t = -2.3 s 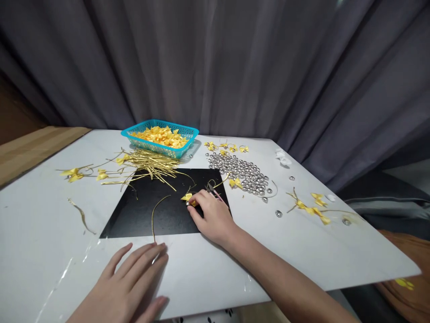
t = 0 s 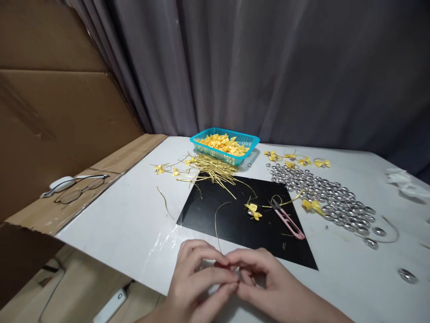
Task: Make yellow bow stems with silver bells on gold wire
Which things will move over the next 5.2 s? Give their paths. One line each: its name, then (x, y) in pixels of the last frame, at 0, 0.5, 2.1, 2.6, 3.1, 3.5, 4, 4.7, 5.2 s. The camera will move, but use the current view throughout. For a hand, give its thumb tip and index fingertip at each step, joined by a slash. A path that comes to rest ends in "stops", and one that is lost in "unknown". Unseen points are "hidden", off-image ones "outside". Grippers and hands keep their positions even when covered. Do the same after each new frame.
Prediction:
thin gold thread: hidden hidden (237, 215) (250, 195) (247, 198) (241, 200) (257, 212) (245, 202) (240, 218)
left hand: (229, 278)/(235, 279) (166, 169)/(164, 171) (245, 204)/(238, 205) (204, 188)/(218, 186) (199, 194)/(212, 193) (199, 184)/(204, 184) (210, 207)/(219, 205) (209, 205)/(212, 195) (214, 200)/(216, 192)
right hand: (228, 285)/(215, 271) (236, 241)/(229, 250) (249, 246)/(236, 205) (280, 206)/(276, 212) (281, 201)/(285, 208) (275, 207)/(278, 213) (310, 201)/(316, 208) (292, 199)/(289, 194) (272, 211)/(274, 205)

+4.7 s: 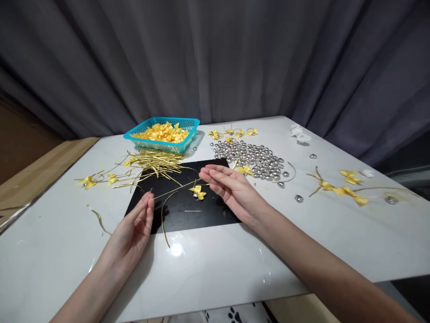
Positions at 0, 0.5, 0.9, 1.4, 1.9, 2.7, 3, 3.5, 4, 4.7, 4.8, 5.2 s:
thin gold thread: (176, 188) (176, 205) (181, 201) (191, 193) (183, 202) (187, 202) (194, 198) (193, 193) (189, 208) (186, 213) stops
left hand: (146, 203)/(147, 192) (144, 198)/(144, 188) (172, 198)/(171, 189) (173, 203)/(173, 193) (163, 202)/(162, 193) (181, 201)/(182, 195) (180, 205)/(181, 199) (165, 204)/(167, 195) (161, 202)/(164, 199) (184, 203)/(184, 216) (184, 203)/(184, 217) (186, 204)/(186, 214)
right hand: (208, 171)/(207, 167) (206, 187)/(207, 181) (186, 193)/(174, 208) (209, 173)/(207, 178) (213, 180)/(205, 182) (189, 192)/(194, 210) (208, 179)/(205, 186) (220, 172)/(219, 175) (210, 174)/(210, 183) (186, 202)/(190, 218) stops

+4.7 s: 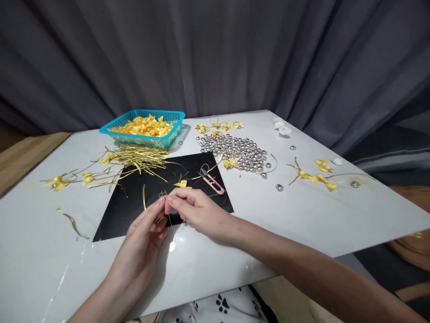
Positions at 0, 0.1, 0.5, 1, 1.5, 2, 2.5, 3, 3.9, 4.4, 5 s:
thin gold thread: (167, 208) (168, 208) (168, 209) (168, 211) (169, 227) (160, 194) (159, 190) (156, 195) (167, 186) (168, 195) (168, 195)
left hand: (165, 198)/(166, 211) (166, 198)/(166, 213) (167, 199)/(168, 209) (163, 205)/(167, 212) (168, 209)/(169, 211) (149, 179)/(146, 186) (141, 174)/(140, 179) (140, 177)/(140, 181) (162, 186)/(155, 191) (165, 190)/(165, 188) (157, 194)/(159, 190)
right hand: (166, 197)/(170, 213) (167, 197)/(171, 213) (166, 196)/(171, 215) (164, 198)/(172, 216) (162, 211)/(177, 232) (172, 192)/(178, 204) (172, 193)/(174, 199) (169, 200)/(172, 205) (176, 182)/(176, 187) (171, 188)/(172, 194) (170, 194)/(173, 198)

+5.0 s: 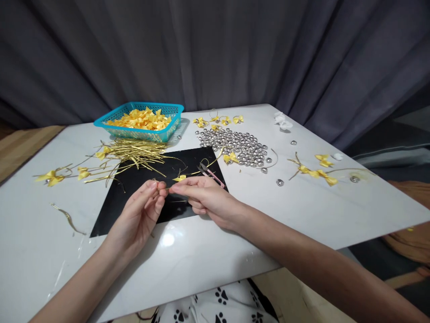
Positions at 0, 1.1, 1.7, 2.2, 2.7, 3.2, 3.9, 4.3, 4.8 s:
thin gold thread: (167, 189) (159, 191) (167, 193) (166, 181) (175, 195) (173, 187) (168, 196) (164, 203) (174, 203)
left hand: (155, 189)/(157, 185) (137, 185)/(135, 178) (151, 191)/(152, 182) (139, 187)/(141, 178) (176, 201)/(181, 195) (162, 191)/(163, 197) (161, 185)/(158, 177) (164, 186)/(157, 179) (175, 198)/(173, 187)
right hand: (169, 188)/(172, 192) (188, 171)/(188, 168) (163, 203)/(164, 193) (178, 180)/(179, 185) (178, 191)/(180, 197) (184, 183)/(186, 187) (173, 202)/(175, 207) (166, 218)/(169, 217) (165, 196)/(169, 197)

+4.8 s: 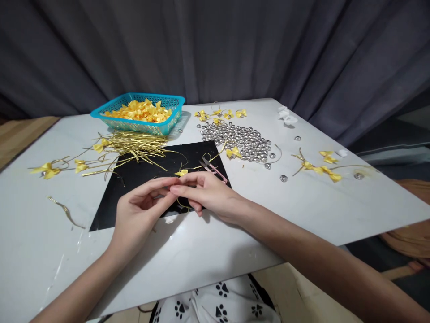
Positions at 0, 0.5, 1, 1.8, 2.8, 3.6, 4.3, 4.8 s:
thin gold thread: (177, 197) (179, 193) (182, 183) (187, 175) (174, 185) (178, 182) (181, 176) (178, 178)
left hand: (178, 192)/(176, 181) (178, 192)/(173, 174) (185, 186)/(190, 186) (170, 183)/(170, 199) (173, 185)/(172, 202) (181, 192)/(180, 200) (163, 180)/(166, 193) (168, 190)/(162, 195)
right hand: (167, 190)/(172, 192) (172, 182)/(174, 187) (178, 172)/(180, 177) (208, 142)/(210, 146) (173, 181)/(176, 184) (180, 172)/(183, 176) (195, 156)/(200, 159) (197, 154)/(202, 159)

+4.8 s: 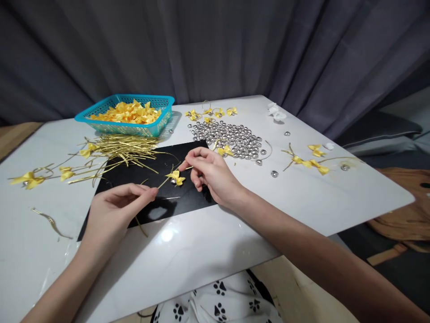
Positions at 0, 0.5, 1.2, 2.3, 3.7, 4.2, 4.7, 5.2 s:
thin gold thread: (167, 180) (159, 195) (157, 196) (164, 195) (169, 181) (166, 178) (166, 180) (164, 186)
left hand: (157, 193)/(151, 198) (153, 199)/(144, 207) (143, 202)/(134, 209) (155, 178)/(157, 174) (167, 181)/(168, 187) (162, 179)/(165, 178) (165, 182)/(167, 181) (165, 187)/(163, 189)
right hand: (186, 155)/(190, 159) (165, 176)/(164, 165) (171, 192)/(173, 195) (172, 187)/(172, 194) (174, 177)/(172, 183) (172, 180)/(169, 183) (173, 180)/(169, 182) (164, 184)/(163, 179)

